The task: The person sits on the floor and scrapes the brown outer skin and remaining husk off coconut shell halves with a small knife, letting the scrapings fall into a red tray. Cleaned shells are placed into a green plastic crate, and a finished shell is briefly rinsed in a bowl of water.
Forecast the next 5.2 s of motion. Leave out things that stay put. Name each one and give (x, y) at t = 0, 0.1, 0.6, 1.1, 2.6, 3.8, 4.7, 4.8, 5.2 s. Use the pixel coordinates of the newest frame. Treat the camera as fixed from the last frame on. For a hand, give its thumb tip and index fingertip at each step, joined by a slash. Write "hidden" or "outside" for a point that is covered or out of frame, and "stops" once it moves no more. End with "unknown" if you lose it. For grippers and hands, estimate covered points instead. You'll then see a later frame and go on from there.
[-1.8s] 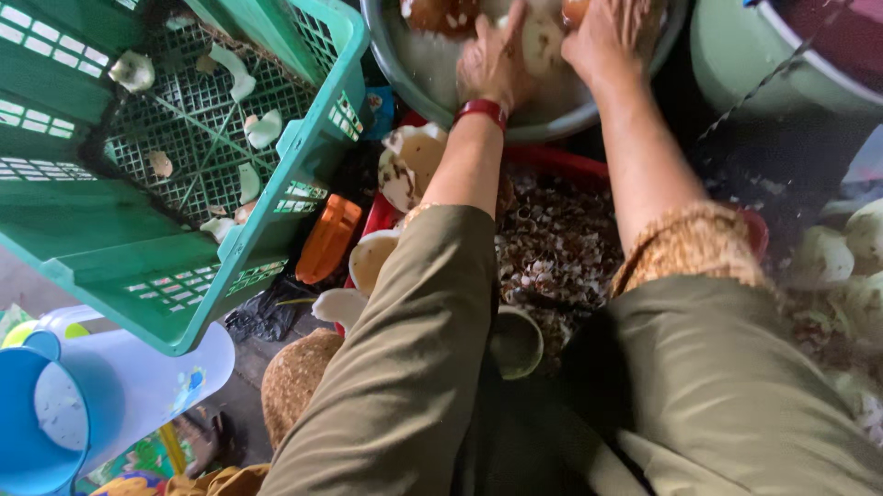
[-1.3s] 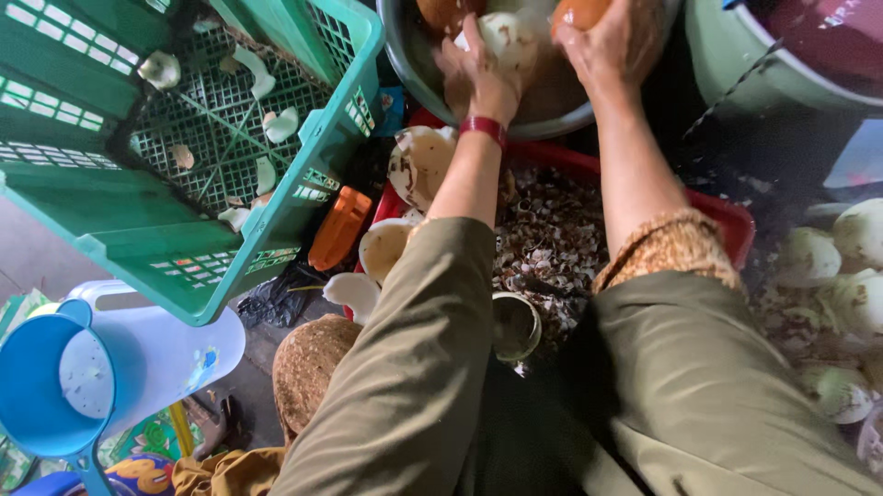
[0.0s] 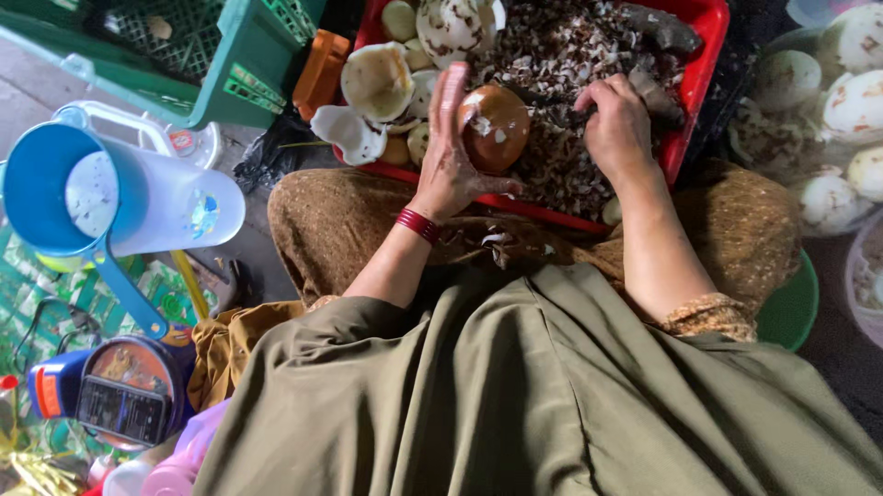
small dark-handled knife: (563, 113) (563, 113) (563, 113) (635, 80) (519, 81) (512, 58) (519, 60) (524, 78) (531, 81)
left hand: (516, 184)/(459, 75) (510, 187)/(430, 76) (494, 184)/(484, 100) (518, 167)/(477, 86) (513, 167)/(492, 87) (517, 163)/(497, 86) (522, 173)/(511, 80) (520, 156)/(493, 73) (519, 152)/(494, 80)
right hand: (604, 111)/(585, 106) (595, 113)/(586, 93) (616, 132)/(602, 114) (629, 99)/(624, 82) (505, 83)/(494, 75) (518, 73)/(503, 77) (532, 66)/(512, 71) (526, 99)/(525, 90) (520, 80)/(521, 65)

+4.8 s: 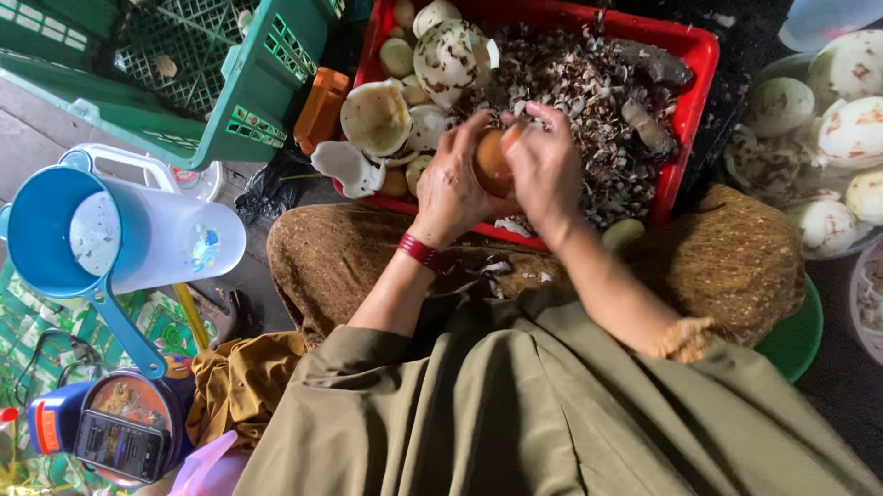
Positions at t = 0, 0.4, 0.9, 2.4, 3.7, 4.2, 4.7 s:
small dark-handled knife: (516, 118) (523, 121) (450, 152) (520, 119) hidden (507, 109) (502, 95)
left hand: (514, 196)/(486, 117) (513, 191)/(487, 123) (514, 176)/(488, 126) (513, 192)/(496, 121) stops
right hand: (518, 141)/(518, 130) (513, 124)/(514, 108) (489, 163)/(493, 143) (515, 113)/(508, 118) (494, 151)/(499, 131) (497, 115)/(503, 99) (522, 107)/(507, 115)

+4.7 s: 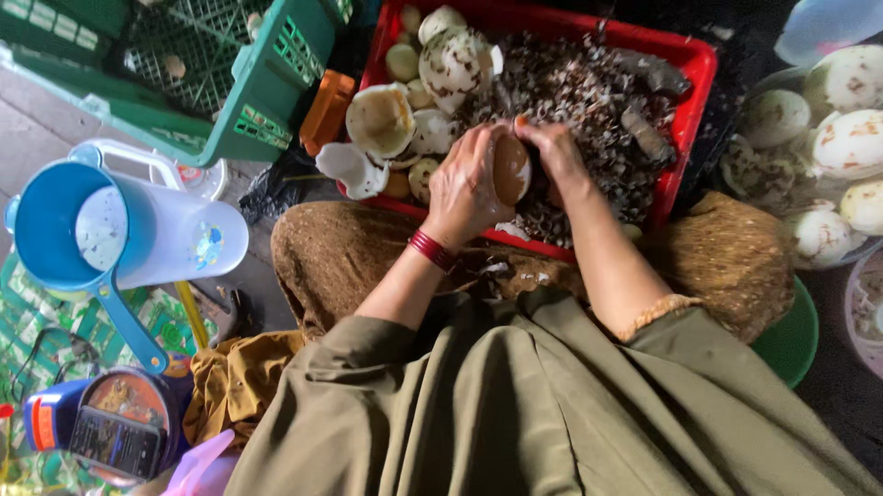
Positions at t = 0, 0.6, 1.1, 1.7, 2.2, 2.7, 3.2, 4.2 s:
coconut with brown skin, pared to white: (505, 169) (501, 164) (499, 160) (491, 155) (492, 150) (494, 160) (492, 153) (491, 152)
small dark-handled knife: (505, 105) (501, 101) (503, 126) (479, 144) (457, 160) (458, 164) stops
left hand: (510, 197)/(502, 127) (514, 197)/(493, 128) (516, 186)/(498, 125) (514, 184)/(487, 118) (510, 189)/(490, 118) (510, 193)/(496, 123) (505, 175)/(485, 123) (517, 188)/(488, 121)
right hand: (524, 117)/(510, 124) (511, 118)/(497, 122) (496, 140)/(496, 124) (504, 165)/(511, 144) (490, 153)/(495, 130) (506, 154)/(508, 131) (475, 176)/(486, 153) (496, 172)/(510, 139)

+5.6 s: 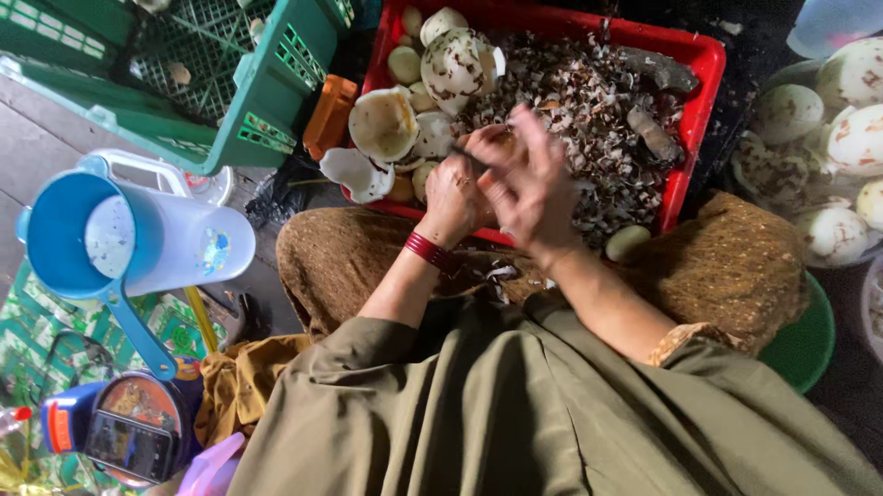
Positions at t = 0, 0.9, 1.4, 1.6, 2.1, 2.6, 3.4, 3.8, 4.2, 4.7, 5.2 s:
coconut with brown skin, pared to white: (494, 157) (497, 166) (495, 151) (504, 166) (500, 158) (503, 163) (498, 150) (500, 163) (513, 172) (508, 164) (510, 163)
small dark-handled knife: (472, 163) (525, 129) (457, 157) (509, 93) (511, 103) (513, 114) hidden hidden hidden (523, 115) (542, 96)
left hand: (512, 181)/(497, 121) (522, 200)/(484, 124) (520, 189)/(496, 126) (516, 201)/(497, 130) (514, 183)/(491, 122) (515, 192)/(494, 129) (520, 186)/(496, 119) (519, 186)/(503, 121) (521, 207)/(517, 130) (525, 202)/(507, 126) (527, 206)/(505, 127)
right hand: (497, 164)/(500, 143) (516, 148)/(526, 126) (481, 172)/(493, 148) (522, 125)/(512, 130) (495, 148)/(498, 137) (512, 113)/(513, 96) (501, 171)/(510, 147) (495, 149)/(504, 134) (530, 118)/(524, 118) (525, 122)/(517, 120) (551, 121)/(531, 121)

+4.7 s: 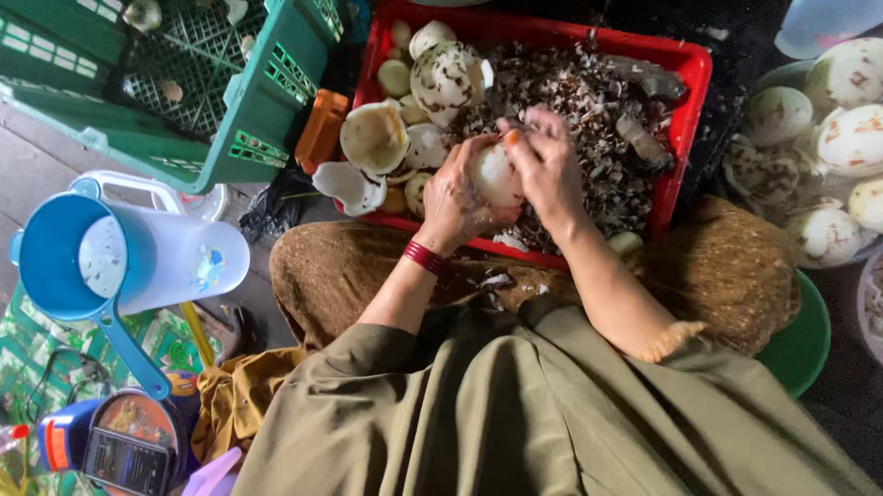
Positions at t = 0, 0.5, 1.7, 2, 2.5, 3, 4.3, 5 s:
small dark-handled knife: (512, 125) (531, 106) (517, 132) (534, 119) (564, 99) (512, 112) (502, 110) (522, 109)
left hand: (516, 212)/(496, 138) (518, 216)/(493, 139) (516, 199)/(489, 132) (510, 180)/(491, 134) (512, 221)/(464, 146) (519, 210)/(473, 128) (516, 217)/(497, 145) (520, 213)/(491, 135)
right hand: (514, 132)/(506, 130) (541, 131)/(521, 131) (511, 147)/(503, 140) (507, 150)/(510, 141) (568, 123)/(551, 121) (531, 128)/(514, 126) (511, 140)/(497, 142) (523, 153)/(517, 150)

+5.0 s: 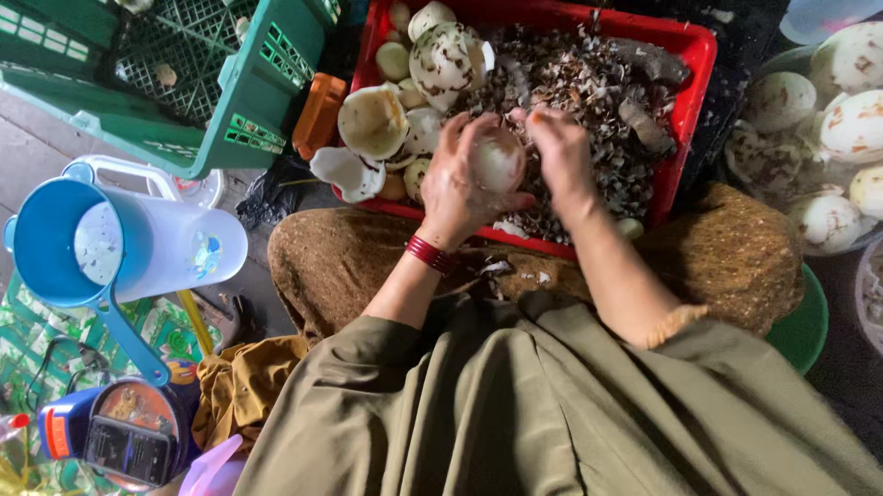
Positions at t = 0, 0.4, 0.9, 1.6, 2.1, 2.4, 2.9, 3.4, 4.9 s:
small dark-handled knife: (521, 94) (498, 99) (522, 94) (502, 100) (506, 109) (508, 114) (507, 115) (505, 116) (507, 101)
left hand: (520, 200)/(490, 120) (515, 195)/(494, 128) (516, 199)/(495, 126) (518, 197)/(490, 129) (516, 200)/(492, 127) (518, 197)/(487, 126) (518, 178)/(479, 112) (518, 188)/(486, 124) (518, 195)/(502, 120)
right hand: (523, 140)/(517, 137) (506, 113)/(502, 109) (524, 135)/(508, 129) (512, 126)/(503, 129) (504, 117)/(496, 121) (512, 131)/(507, 135) (505, 134)/(515, 107) (510, 125)/(504, 121) (517, 124)/(506, 138)

